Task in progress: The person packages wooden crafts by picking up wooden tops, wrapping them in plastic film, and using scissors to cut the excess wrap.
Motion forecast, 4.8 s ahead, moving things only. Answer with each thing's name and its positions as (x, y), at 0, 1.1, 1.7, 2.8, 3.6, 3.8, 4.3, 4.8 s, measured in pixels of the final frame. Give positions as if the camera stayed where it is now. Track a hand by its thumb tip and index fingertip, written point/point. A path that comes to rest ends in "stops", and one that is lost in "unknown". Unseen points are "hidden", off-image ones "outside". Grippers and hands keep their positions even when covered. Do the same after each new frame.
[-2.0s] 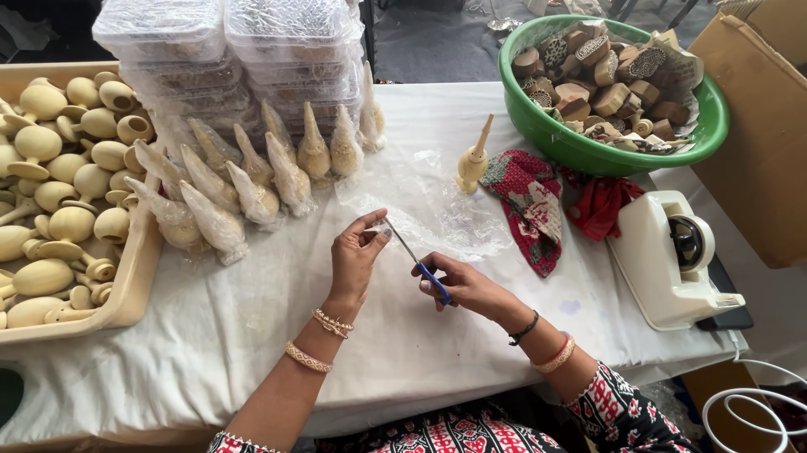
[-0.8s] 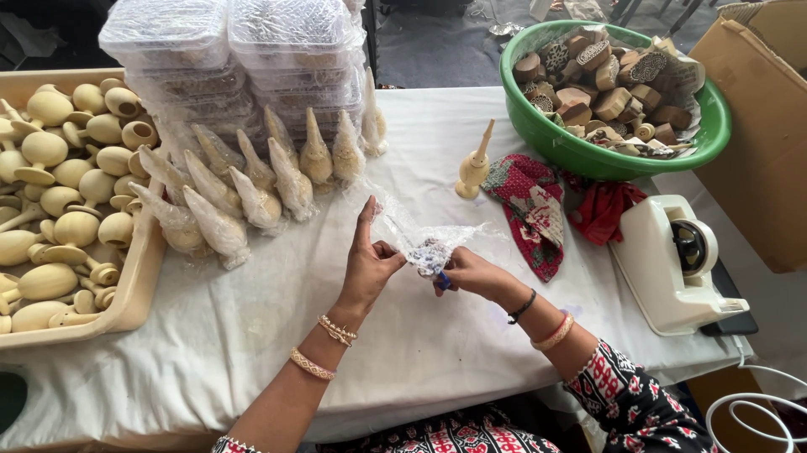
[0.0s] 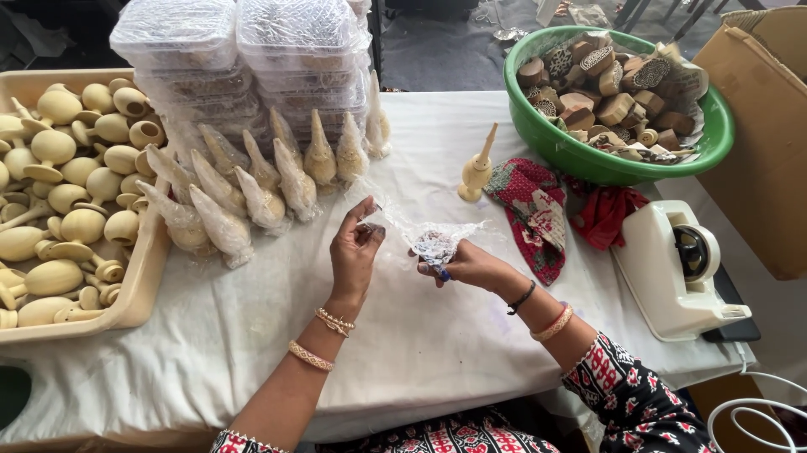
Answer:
blue-handled scissors: (426, 260) (420, 247) (418, 243) (483, 229) (473, 254) stops
clear plastic film sheet: (426, 234) (424, 230) (422, 227) (525, 210) (541, 198) (518, 214) (508, 222) (507, 224)
plastic film offcut: hidden hidden hidden (363, 225) (502, 197) (586, 258) (623, 419) hidden
left hand: (386, 231)/(371, 197) (396, 243)/(357, 185) (400, 246)/(344, 184) (374, 226)/(332, 185) (495, 212)/(514, 187) (472, 200)/(489, 186) (441, 209)/(468, 183) (443, 213)/(460, 201)
right hand: (422, 270)/(413, 258) (418, 261)/(416, 246) (414, 255)/(414, 244) (474, 246)/(477, 227) (518, 215)/(520, 209) (621, 287)/(612, 280) (635, 413)/(634, 409) (572, 381)/(574, 373)

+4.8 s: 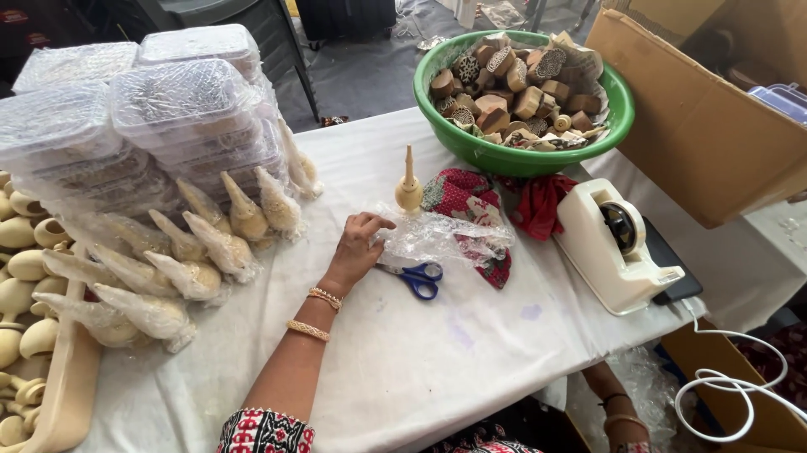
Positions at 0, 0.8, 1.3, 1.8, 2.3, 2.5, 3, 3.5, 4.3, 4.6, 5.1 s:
blue-handled scissors: (415, 277) (415, 277) (415, 277) (415, 277) (434, 283) (476, 288) (536, 275) (546, 278) stops
clear plastic film sheet: (441, 238) (443, 231) (410, 227) (366, 240) (373, 245) (382, 238) (389, 237) (381, 249) (385, 250) (383, 253) (390, 255)
pale wooden top with long stem: (409, 191) (409, 191) (409, 191) (409, 191) (409, 191) (409, 191) (409, 191) (409, 191) (409, 191) (404, 191) (423, 163)
left hand: (379, 241)/(392, 227) (385, 231)/(388, 227) (354, 202)/(353, 206) (319, 193)/(311, 189) (329, 213)/(323, 188) (326, 207)/(322, 182) (333, 200)/(329, 178) (341, 226)/(336, 193) (342, 219)/(338, 195) (350, 236)/(340, 193) (360, 242)/(354, 195)
right hand: (551, 371)/(551, 362) (585, 382)/(597, 383) (447, 252)/(452, 193) (408, 237)/(429, 240) (447, 294)/(431, 268) (492, 303)/(483, 271) (549, 285)/(552, 264) (387, 235)/(368, 225) (411, 158)/(424, 132) (390, 194)/(388, 180) (421, 153)/(420, 138)

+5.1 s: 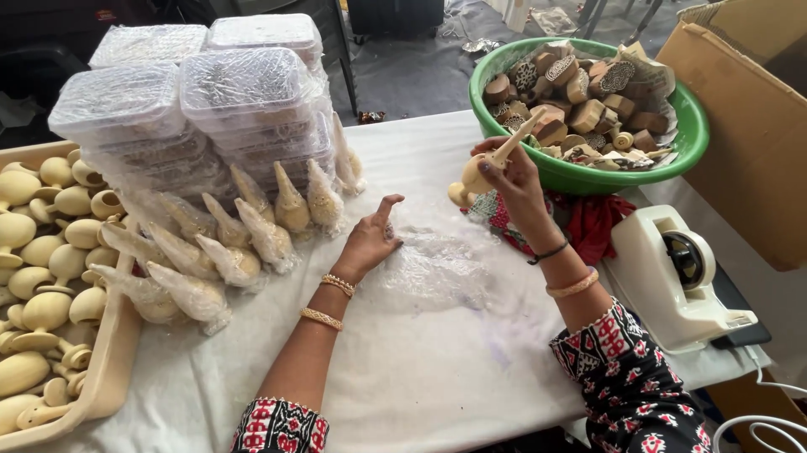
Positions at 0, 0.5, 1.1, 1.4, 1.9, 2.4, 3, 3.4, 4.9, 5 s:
clear plastic film sheet: (431, 262) (431, 262) (411, 255) (405, 252) (411, 256) (411, 257) (415, 253) (416, 253) (407, 261) (406, 262)
pale wooden top with long stem: (482, 172) (432, 227) (425, 226) (423, 225) stops
left hand: (402, 246)/(401, 198) (399, 239)/(395, 195) (390, 220)/(374, 180) (378, 216)/(363, 176) (381, 219)/(373, 195) (390, 229)/(383, 205) (379, 209)/(366, 184) (381, 208)/(370, 185) (393, 217)/(393, 205) (393, 216)/(393, 205)
right hand: (482, 162)/(482, 146) (418, 235)/(413, 217) (409, 231)/(404, 214) (408, 230)/(403, 212) (407, 230)/(404, 213) (407, 229)/(405, 210) stops

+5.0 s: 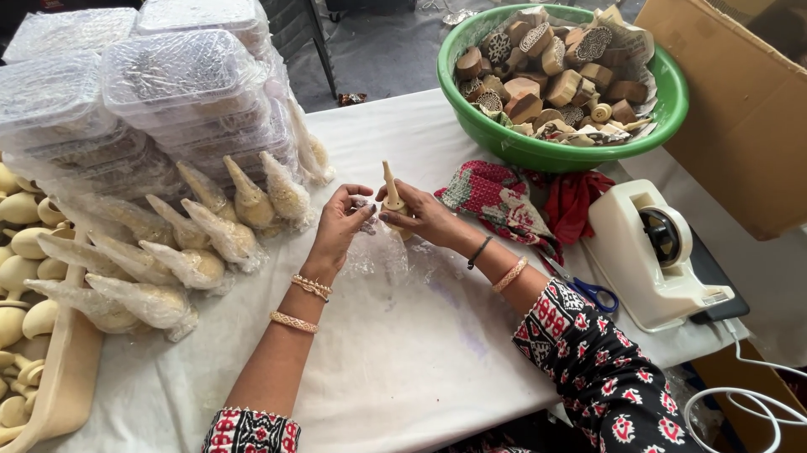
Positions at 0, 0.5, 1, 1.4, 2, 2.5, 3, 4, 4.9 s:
clear plastic film sheet: (388, 252) (388, 251) (392, 241) (389, 241) (391, 234) (379, 221) (382, 221) (385, 216) (391, 219)
left hand: (372, 205)/(372, 193) (372, 205)/(371, 194) (352, 200)/(357, 176) (342, 202)/(355, 170) (362, 203)/(378, 163) (347, 192)/(366, 148) (371, 189)/(377, 147) (355, 152)/(368, 123) (364, 153)/(376, 125)
right hand: (380, 217)/(378, 199) (378, 215)/(378, 199) (386, 203)/(386, 189) (383, 214)/(383, 197) (378, 218)/(383, 182) (377, 223)/(376, 186) (376, 221)/(380, 190) (373, 219)/(376, 185) (376, 222)/(386, 192)

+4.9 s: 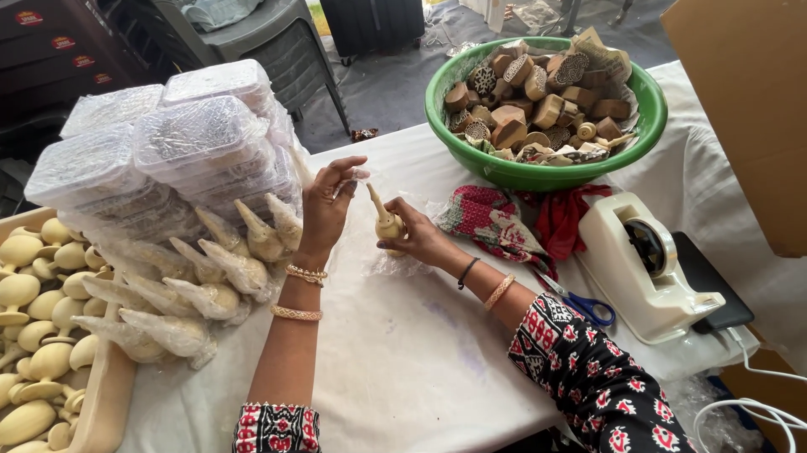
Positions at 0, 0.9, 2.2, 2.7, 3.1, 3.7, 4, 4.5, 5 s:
clear plastic film sheet: (385, 242) (391, 245) (396, 244) stops
left hand: (357, 182)/(364, 157) (377, 183)/(366, 165) (393, 196)/(392, 180) (389, 190)/(388, 177) (392, 191)/(389, 179) (392, 195)/(390, 187) (393, 191)/(379, 188) (390, 207)/(384, 199) (377, 203)/(373, 204)
right hand: (375, 245)/(384, 217) (380, 245)/(390, 216) (400, 211)/(394, 200) (394, 221)/(389, 208) (395, 217)/(401, 210) (387, 218)/(394, 184) (388, 214)/(394, 181) (392, 213)/(392, 192) (385, 216)/(386, 195)

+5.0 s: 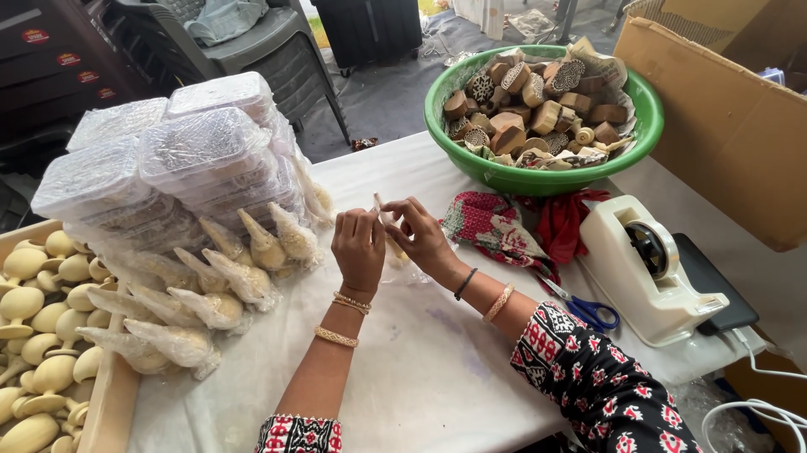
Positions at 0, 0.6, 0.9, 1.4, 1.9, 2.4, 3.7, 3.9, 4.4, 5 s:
left hand: (378, 215)/(373, 217) (388, 226)/(386, 226) (387, 229)/(386, 229) (392, 244)/(388, 227) (373, 227)/(368, 215) (387, 229)/(384, 221) (388, 225)/(381, 213) (389, 225)/(386, 218) (383, 226)/(383, 218) (386, 224)/(390, 215)
right hand: (386, 228)/(386, 208) (388, 229)/(393, 212) (395, 224)/(389, 213) (387, 213)/(388, 211) (385, 215)/(387, 210) (385, 222)/(397, 209) (388, 216)/(394, 210) (387, 220)/(396, 209) (395, 231)/(397, 215) (392, 245)/(389, 208)

